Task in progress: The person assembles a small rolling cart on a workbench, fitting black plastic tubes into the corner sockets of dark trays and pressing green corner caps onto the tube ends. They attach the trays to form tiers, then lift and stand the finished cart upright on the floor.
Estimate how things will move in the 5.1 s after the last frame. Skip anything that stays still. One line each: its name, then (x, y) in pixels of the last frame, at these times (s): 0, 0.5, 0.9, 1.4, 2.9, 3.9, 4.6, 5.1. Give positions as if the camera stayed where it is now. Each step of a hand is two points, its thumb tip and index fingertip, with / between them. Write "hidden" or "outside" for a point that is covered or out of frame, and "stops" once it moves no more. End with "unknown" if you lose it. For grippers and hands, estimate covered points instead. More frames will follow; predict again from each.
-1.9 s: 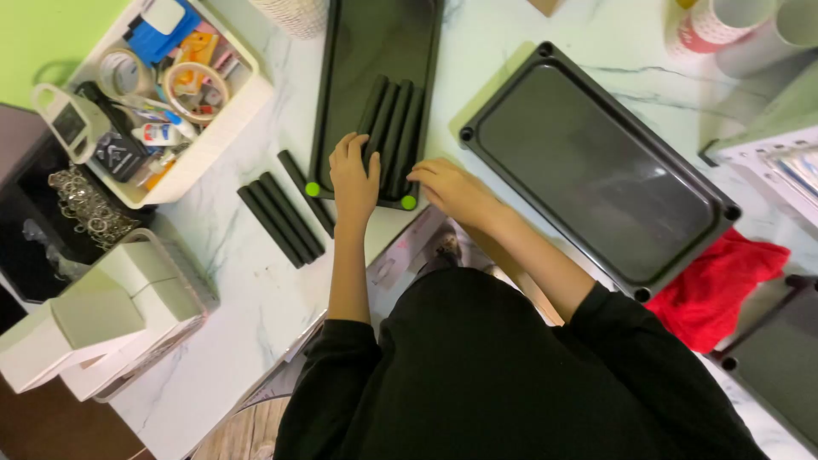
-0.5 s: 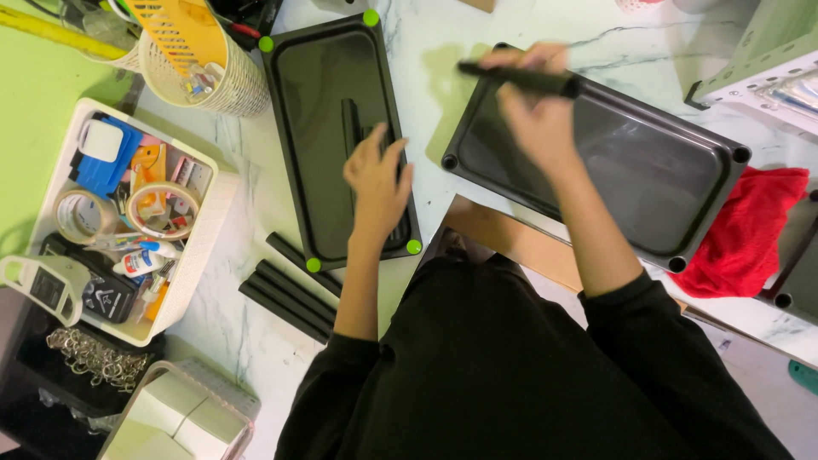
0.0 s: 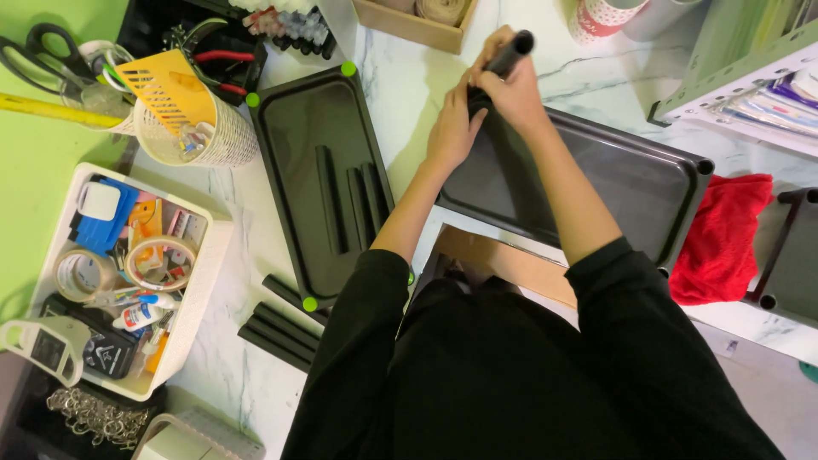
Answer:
black plastic tube: (501, 66) (478, 43) (476, 40) (475, 50) (473, 32) (474, 30) (475, 35) (443, 71)
dark plastic tray: (573, 185) (570, 179) (571, 179) (570, 182) (576, 170) stops
left hand: (484, 111)/(466, 70) (473, 99)/(463, 86) (472, 97)/(465, 82) (469, 102)/(461, 80) (473, 91)/(465, 76) (468, 93)/(455, 70) (454, 96)/(444, 75) (350, 181)/(332, 159)
right hand: (484, 72)/(493, 49) (448, 47)/(465, 51) (449, 74)/(468, 56) (446, 55)/(461, 56) (454, 37)/(473, 56) (449, 42)/(462, 59) (466, 92)/(492, 54) (375, 214)/(354, 210)

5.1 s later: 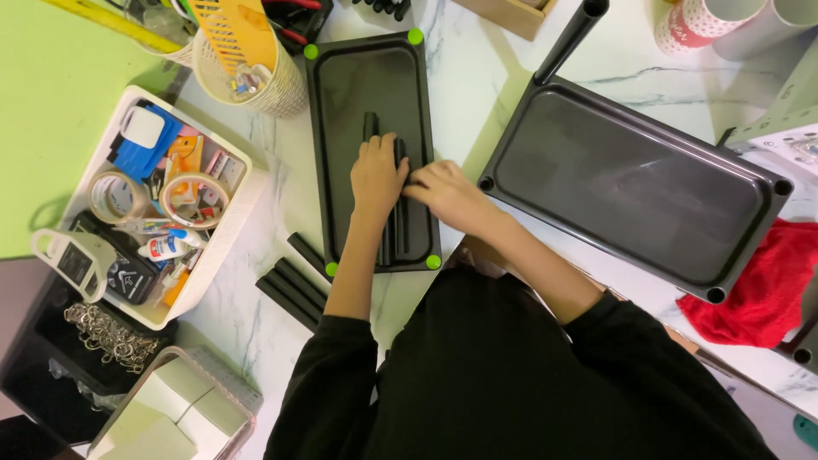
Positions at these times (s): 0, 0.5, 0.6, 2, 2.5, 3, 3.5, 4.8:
black plastic tube: (400, 204) (432, 183) (485, 198) (502, 180) (504, 178) (505, 182) (508, 176) (512, 176)
dark plastic tray: (634, 188) (634, 188) (634, 188) (644, 181) (647, 182) (644, 199) (646, 183) (651, 178)
left hand: (405, 162)/(392, 136) (429, 128)/(424, 125) (456, 138)/(459, 134) (488, 198)/(482, 173) (487, 197)/(481, 176) (485, 201)/(482, 176) (492, 195)/(484, 172) (491, 199)/(478, 161)
right hand: (427, 198)/(408, 190) (440, 192)/(429, 186) (463, 190)/(468, 185) (471, 176)/(489, 186) (466, 189)/(489, 190) (472, 176)/(491, 185) (473, 184)/(500, 184) (484, 167)/(495, 176)

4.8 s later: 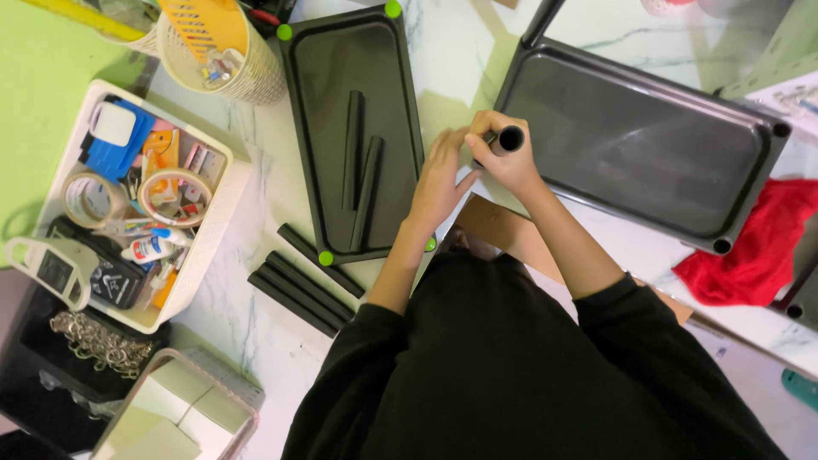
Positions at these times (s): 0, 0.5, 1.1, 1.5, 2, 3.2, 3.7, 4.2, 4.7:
black plastic tube: (498, 146) (493, 148) (534, 126) stops
black plastic tube: (351, 149) (369, 149) (513, 219) (678, 222) outside outside outside outside outside
black plastic tube: (366, 193) (378, 177) (519, 251) (694, 255) outside (784, 142) (788, 136) (783, 138) (773, 140)
left hand: (479, 171)/(464, 132) (382, 186)/(348, 153) (531, 232)/(529, 223) (691, 228)/(683, 205) outside outside outside outside outside
right hand: (470, 137)/(482, 146) (482, 171)/(498, 140) (570, 256)/(563, 238) (708, 257)/(696, 226) outside outside outside outside outside

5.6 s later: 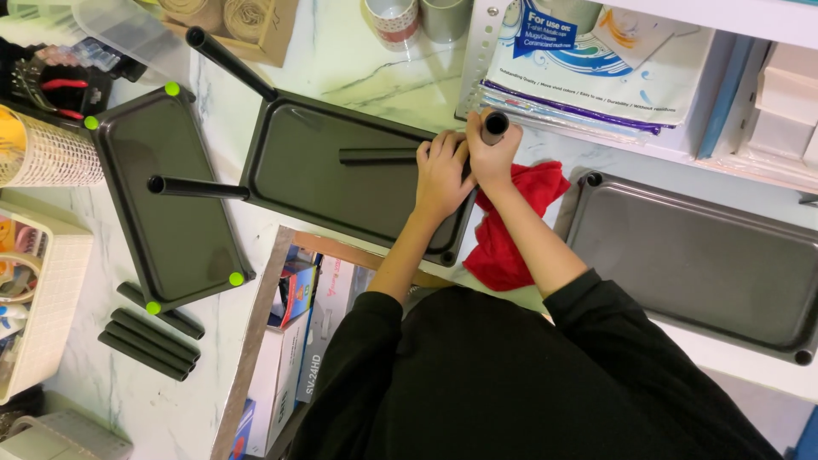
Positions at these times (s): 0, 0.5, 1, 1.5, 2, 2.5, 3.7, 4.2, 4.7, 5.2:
black plastic tube: (486, 138) (489, 132) (492, 128) (489, 121) (488, 123) (502, 119) stops
black plastic tube: (396, 156) (393, 156) (392, 164) (389, 178) (391, 183) (439, 204) (462, 254) (460, 260) (447, 254) (465, 250)
left hand: (481, 170)/(471, 139) (462, 163)/(460, 136) (444, 172)/(448, 151) (453, 179)/(450, 149) (453, 179)/(451, 159) (492, 263)/(499, 259) (452, 262)/(444, 241) (453, 260)/(442, 248) (445, 248)/(436, 241) (452, 253)/(443, 241)
right hand: (471, 115)/(485, 137) (458, 136)/(476, 149) (472, 113)/(478, 133) (457, 136)/(474, 142) (469, 114)/(479, 122) (456, 203)/(440, 197) (440, 265)/(460, 257) (434, 265)/(447, 268) (436, 282)/(440, 270) (437, 236)/(451, 248)

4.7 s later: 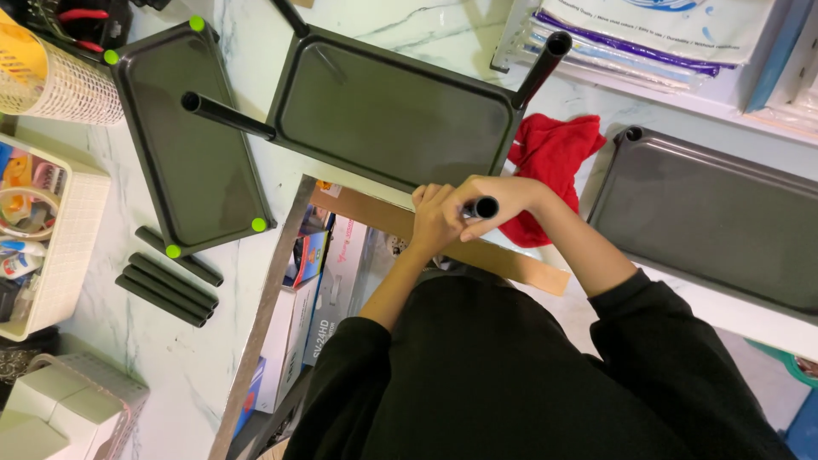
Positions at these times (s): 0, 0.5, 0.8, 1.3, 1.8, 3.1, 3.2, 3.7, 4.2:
black plastic tube: (478, 208) (494, 208) (492, 205) (493, 209) (483, 203) (513, 205) stops
dark plastic tray: (396, 118) (398, 115) (401, 114) (400, 116) (393, 126) (425, 114) stops
dark plastic tray: (716, 224) (716, 224) (716, 224) (716, 224) (716, 224) (760, 246) (757, 241) (741, 239) (722, 252)
left hand: (469, 209)/(461, 201) (477, 214)/(469, 200) (481, 218)/(469, 198) (478, 219)/(467, 202) (475, 221)/(465, 200) (604, 236)/(603, 215) (606, 233)/(596, 205) (593, 223)/(581, 212) (575, 241)/(570, 234)
right hand: (462, 237)/(468, 225) (465, 193)/(479, 207) (467, 225)/(487, 212) (463, 203)/(475, 213) (456, 205)/(469, 209) (684, 220)/(698, 199) (703, 219)/(717, 197) (738, 200)/(761, 177) (745, 193)/(747, 177)

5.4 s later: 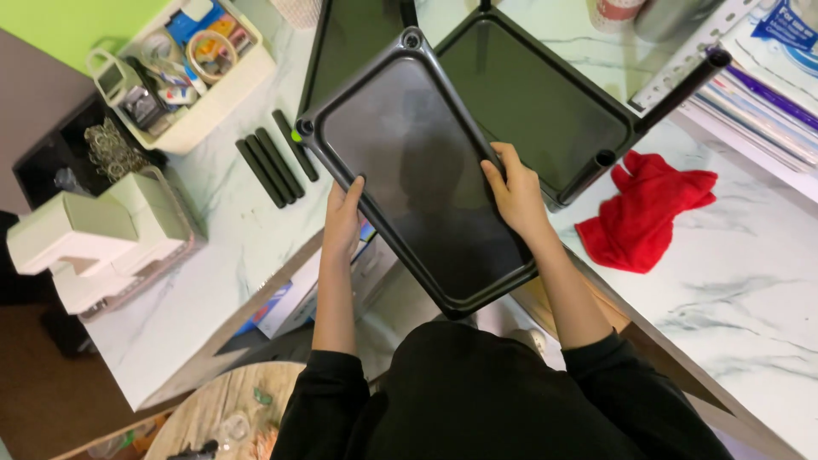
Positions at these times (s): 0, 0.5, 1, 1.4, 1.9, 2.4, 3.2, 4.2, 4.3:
black plastic tube: outside outside outside outside outside (385, 54) (383, 59) (376, 54) (376, 53)
dark plastic tray: (419, 174) (414, 86) (510, 28) (526, 31) (520, 22) (521, 30) (508, 33) (485, 39) (483, 38)
left hand: (360, 180)/(360, 161) (324, 46)/(333, 29) outside/(411, 2) (389, 6)/(415, 35) (368, 47)/outside (373, 27)/outside (374, 30)/(368, 7) (368, 30)/outside (368, 29)/outside
right hand: (486, 163)/(496, 147) (500, 28)/outside outside outside outside outside outside outside outside

